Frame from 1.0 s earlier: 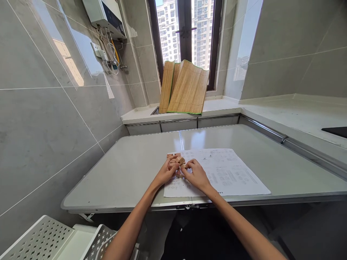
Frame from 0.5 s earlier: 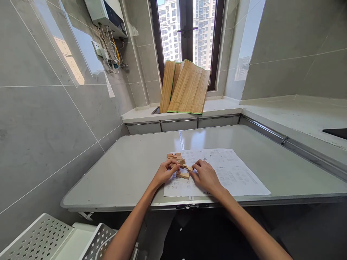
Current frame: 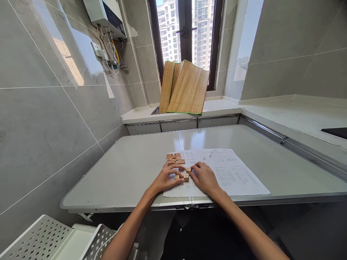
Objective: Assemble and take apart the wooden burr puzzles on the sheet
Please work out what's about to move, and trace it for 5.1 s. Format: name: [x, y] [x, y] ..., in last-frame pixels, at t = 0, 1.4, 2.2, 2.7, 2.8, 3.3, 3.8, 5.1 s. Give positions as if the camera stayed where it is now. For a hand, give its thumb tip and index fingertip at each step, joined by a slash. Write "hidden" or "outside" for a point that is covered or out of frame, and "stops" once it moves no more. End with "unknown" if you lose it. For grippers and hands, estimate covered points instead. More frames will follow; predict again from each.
pale wooden notched puzzle block: [187, 170] [175, 164] stops
pale wooden notched puzzle block: [181, 173] [175, 168] stops
pale wooden notched puzzle block: [183, 178] [176, 171] stops
left hand: [184, 181]/[184, 179] [178, 173]/[173, 160] [162, 176]/[162, 179] stops
right hand: [191, 172]/[191, 172] [196, 175]/[192, 172] [209, 173]/[207, 174] stops

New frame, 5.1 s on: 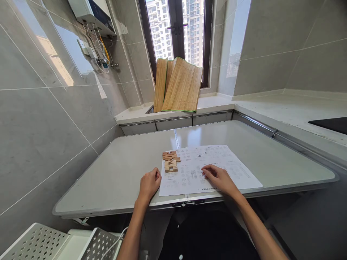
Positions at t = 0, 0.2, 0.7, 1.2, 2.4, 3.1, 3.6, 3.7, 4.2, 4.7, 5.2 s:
dark wooden slotted puzzle slat: [170, 156] [170, 156] [170, 156] [170, 156] [173, 155] [178, 153] [196, 162] [198, 165] stops
dark wooden notched puzzle slat: [174, 160] [174, 160] [174, 160] [174, 160] [174, 159] [179, 157] [196, 167] [199, 172] [205, 172] stops
dark wooden notched puzzle slat: [169, 153] [169, 153] [169, 153] [169, 153] [173, 152] [178, 151] [193, 159] [197, 161] stops
left hand: [158, 176]/[158, 179] [158, 176]/[158, 179] [157, 176]/[158, 179] [157, 176]/[157, 179] [171, 159]/[170, 155] [177, 158]/[172, 157] [195, 167]/[189, 163] [200, 169]/[192, 165] [193, 165]/[189, 166] [196, 170]/[192, 171] [195, 170]/[191, 172]
right hand: [204, 170]/[202, 172] [204, 170]/[202, 172] [203, 171]/[202, 172] [203, 172]/[201, 173] [203, 171]/[201, 173] [204, 170]/[201, 172] [206, 169]/[203, 171] [207, 167]/[205, 169] [199, 176]/[204, 163] [201, 176]/[205, 164] [199, 178]/[204, 166]

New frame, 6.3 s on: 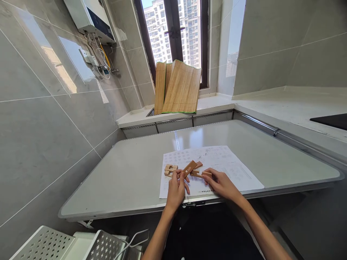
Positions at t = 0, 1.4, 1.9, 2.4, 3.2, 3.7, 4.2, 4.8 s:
dark wooden slotted puzzle slat: [189, 169] [189, 171] [190, 171] [191, 168] [193, 172] [202, 175] stops
left hand: [184, 173]/[185, 175] [190, 180]/[190, 175] [192, 182]/[191, 178] [193, 179]/[192, 176] [193, 179]/[193, 178] [199, 183]/[199, 181] stops
right hand: [203, 176]/[204, 180] [204, 175]/[205, 180] [205, 173]/[204, 179] [205, 172]/[203, 178] [202, 177]/[205, 187] [201, 178]/[203, 185] [202, 178]/[204, 186] [202, 178]/[204, 189]

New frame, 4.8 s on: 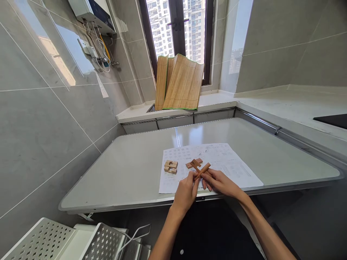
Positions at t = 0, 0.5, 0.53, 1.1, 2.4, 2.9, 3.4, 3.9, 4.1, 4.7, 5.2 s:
dark wooden slotted puzzle slat: [203, 170] [206, 166] [207, 165] [211, 161] [195, 167] [195, 168] [195, 168] [196, 166] [196, 165] stops
dark wooden notched puzzle slat: [197, 170] [201, 160] [202, 158] [207, 154] [204, 171] [204, 171] [205, 172] [203, 173] [203, 170] [206, 167] [205, 167]
dark wooden notched puzzle slat: [194, 163] [194, 163] [194, 163] [198, 161] [205, 162] [205, 163] [205, 165] [203, 168] [203, 164] stops
left hand: [200, 180]/[200, 178] [199, 179]/[199, 171] [197, 176]/[197, 169] [192, 164]/[190, 164] [209, 152]/[207, 157] [211, 154]/[207, 158] [211, 156]/[205, 162] [210, 159]/[204, 165] [205, 153]/[205, 161] [211, 168]/[208, 165] [210, 172]/[206, 166]
right hand: [202, 174]/[205, 185] [206, 169]/[203, 175] [207, 168]/[204, 174] [209, 164]/[207, 170] [203, 171]/[203, 178] [203, 172]/[203, 178] [203, 172]/[203, 179] [205, 169]/[205, 178] [207, 167]/[203, 172] [209, 166]/[204, 167] [209, 167]/[205, 170]

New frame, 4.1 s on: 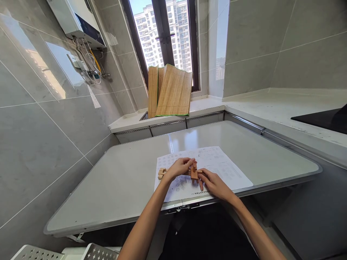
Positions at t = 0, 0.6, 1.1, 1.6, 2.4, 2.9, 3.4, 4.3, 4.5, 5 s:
dark wooden slotted puzzle slat: [188, 173] [190, 170] [190, 172] [187, 174] [219, 151] [221, 151] [221, 152] [218, 154] stops
dark wooden notched puzzle slat: [195, 177] [197, 173] [197, 174] [193, 175] [220, 152] [223, 152] [222, 153] [218, 154] stops
dark wooden notched puzzle slat: [194, 171] [196, 168] [195, 169] [191, 171] [219, 151] [222, 150] [221, 151] [218, 154] stops
pale wooden notched puzzle block: [163, 170] [163, 170] [163, 170] [163, 170] [167, 172] [166, 173] [165, 174] [165, 175] [165, 176] [183, 177]
pale wooden notched puzzle block: [162, 173] [162, 173] [162, 173] [162, 173] [166, 176] [165, 177] [164, 178] [164, 179] [164, 180] [182, 182]
pale wooden notched puzzle block: [160, 177] [160, 177] [160, 177] [160, 177] [166, 180] [165, 181] [165, 182] [166, 182] [166, 183] [183, 186]
left hand: [197, 159]/[197, 168] [203, 175]/[200, 171] [201, 179]/[198, 172] [198, 180]/[194, 172] [176, 183]/[170, 167] [173, 181]/[170, 169] [174, 181]/[169, 170] [175, 184]/[168, 172] [176, 184]/[168, 172] [195, 193]/[187, 172]
right hand: [199, 173]/[196, 178] [201, 172]/[197, 174] [201, 174]/[198, 177] [200, 174]/[199, 179] [226, 150]/[225, 151] [228, 150]/[228, 151] [226, 151]/[228, 152] [220, 157]/[223, 156] [224, 160]/[227, 153] [202, 176]/[201, 175]

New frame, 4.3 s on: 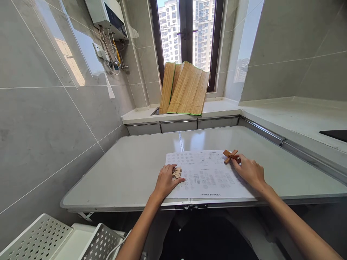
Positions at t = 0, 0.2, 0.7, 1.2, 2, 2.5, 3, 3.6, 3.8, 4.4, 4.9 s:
pale wooden notched puzzle block: [177, 169] [178, 170] [196, 174] [198, 175] [197, 176] [202, 172] [203, 175] [202, 173] [196, 175] [192, 177] [193, 178]
pale wooden notched puzzle block: [177, 173] [177, 174] [195, 178] [196, 180] [194, 181] [194, 181] [193, 180] [193, 181] [189, 181] [181, 176] [180, 176]
pale wooden notched puzzle block: [177, 176] [177, 177] [194, 183] stops
left hand: [184, 180]/[178, 167] [185, 180]/[178, 167] [205, 191]/[198, 170] [204, 195]/[196, 171] [190, 185]/[187, 184] [191, 189]/[188, 186] [191, 188]/[188, 185] [190, 188]/[188, 184] [188, 185]/[186, 182] [186, 181]/[184, 178] [176, 174]/[176, 179]
right hand: [233, 160]/[235, 159] [237, 163]/[240, 157] [214, 176]/[212, 175] [205, 176]/[204, 176] [204, 178]/[200, 175] [207, 175]/[205, 173] [210, 172]/[205, 173] [209, 173]/[205, 170] [204, 174]/[198, 173] [192, 175]/[186, 173] [197, 172]/[192, 170]

